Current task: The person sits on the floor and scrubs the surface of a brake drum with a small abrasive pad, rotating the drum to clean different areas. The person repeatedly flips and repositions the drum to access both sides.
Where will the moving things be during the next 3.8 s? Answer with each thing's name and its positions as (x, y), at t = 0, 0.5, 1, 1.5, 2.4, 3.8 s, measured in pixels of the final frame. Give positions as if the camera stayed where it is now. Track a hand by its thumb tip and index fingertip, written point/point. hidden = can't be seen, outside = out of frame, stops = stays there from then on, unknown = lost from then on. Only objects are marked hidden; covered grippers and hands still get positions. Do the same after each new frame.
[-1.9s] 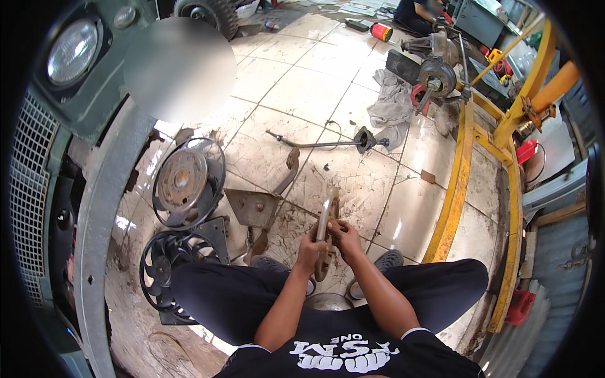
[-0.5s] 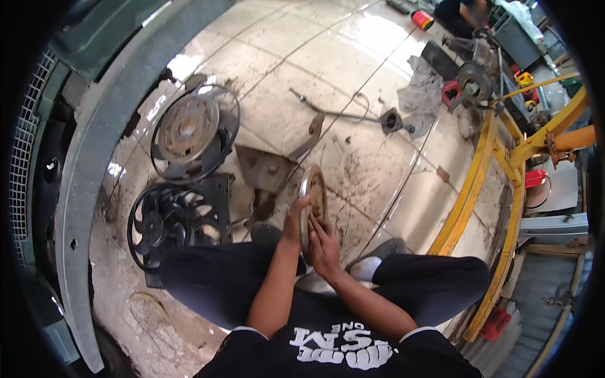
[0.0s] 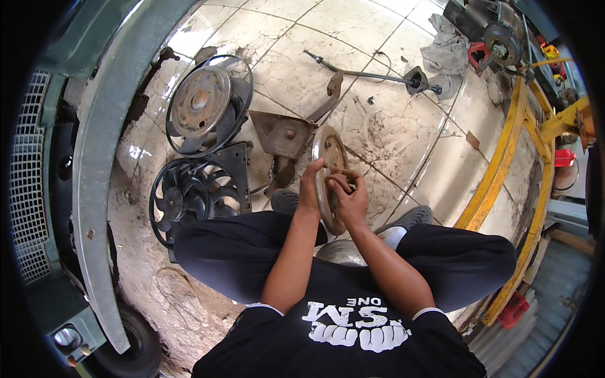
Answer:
small brown abrasive pad: (340, 179) (340, 176) (333, 180) (335, 181) (322, 177) (332, 172)
left hand: (318, 158)/(339, 166) (319, 165)/(338, 162) (316, 164)/(333, 161) (321, 169)/(339, 164) (303, 173)/(323, 166) (308, 171)/(330, 167)
right hand: (330, 183)/(341, 174) (336, 181)/(340, 167) (337, 177)/(336, 171) (340, 179)/(344, 172) (323, 194)/(319, 175) (327, 180)/(335, 163)

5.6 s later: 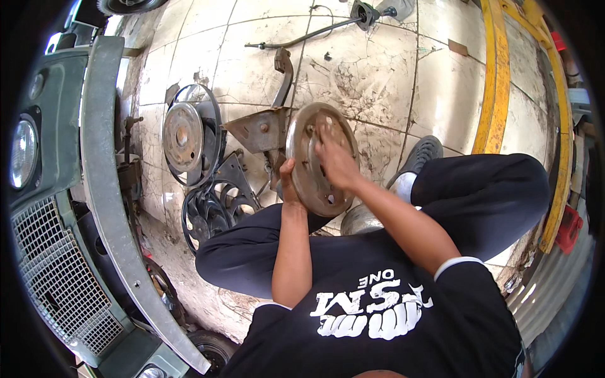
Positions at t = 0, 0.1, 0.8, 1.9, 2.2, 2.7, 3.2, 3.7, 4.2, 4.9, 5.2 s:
round rusty brake drum plate: (322, 160) (324, 160) (326, 154) (350, 151) (343, 151) (335, 149) (331, 148) (324, 154) (342, 147) (351, 155) (354, 150)
small brown abrasive pad: (323, 127) (326, 120) (319, 125) (376, 117) (387, 113) (380, 108) (347, 126) (338, 128) (351, 124) (341, 140) (348, 131)
left hand: (288, 160)/(307, 142) (290, 160)/(310, 143) (295, 146)/(317, 130) (351, 130)/(351, 111) (340, 131)/(337, 117) (327, 123)/(328, 123) (321, 127)/(332, 122) (306, 136)/(326, 133) (319, 127)/(337, 125) (312, 133)/(334, 135) (309, 125)/(330, 122)
right hand: (315, 145)/(324, 129) (319, 133)/(326, 120) (323, 148)/(324, 129) (377, 116)/(373, 111) (400, 103)/(389, 100) (374, 114)/(378, 95) (340, 129)/(343, 125) (330, 128)/(336, 120) (339, 125)/(345, 119) (334, 141)/(344, 138) (344, 138)/(340, 129)

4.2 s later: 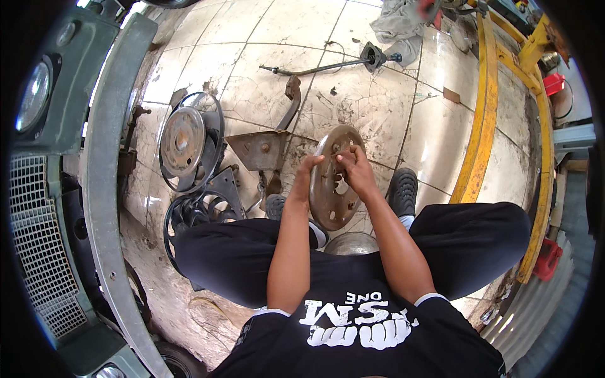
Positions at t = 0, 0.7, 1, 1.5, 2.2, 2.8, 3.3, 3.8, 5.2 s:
round rusty brake drum plate: (337, 178) (342, 187) (345, 182) (340, 178) (339, 176) (334, 180) (337, 178) (335, 182) (342, 189)
small brown abrasive pad: (346, 158) (334, 172) (342, 164) (345, 156) (346, 155) (333, 166) (334, 163) (325, 169) (329, 175)
left hand: (318, 157)/(334, 157) (309, 162)/(328, 167) (308, 154)/(326, 154) (305, 155)/(326, 152) (307, 148)/(326, 145) (303, 153)/(325, 154) (304, 154)/(326, 155) (301, 160)/(322, 161) (304, 170)/(324, 169)
right hand: (335, 158)/(341, 153) (328, 173)/(337, 171) (337, 170)/(335, 162) (347, 156)/(343, 148) (350, 140)/(351, 143) (340, 164)/(335, 156) (332, 169)/(333, 156) (322, 176)/(332, 171) (324, 182)/(339, 184)

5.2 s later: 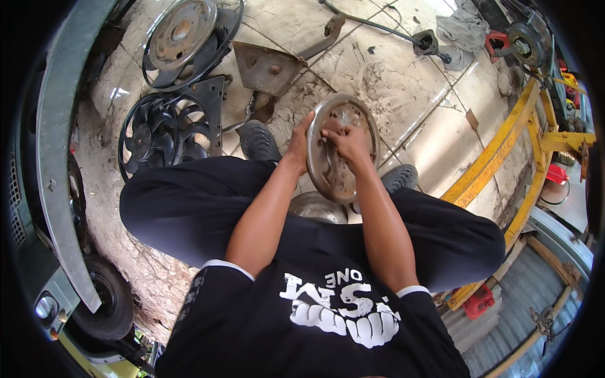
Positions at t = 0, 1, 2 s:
round rusty brake drum plate: (342, 148) (321, 133) (315, 139)
left hand: (312, 111)/(331, 120) (296, 108)/(315, 111) (292, 111)/(321, 116)
right hand: (324, 133)/(337, 141) (327, 121)/(334, 117) (309, 128)/(316, 127)

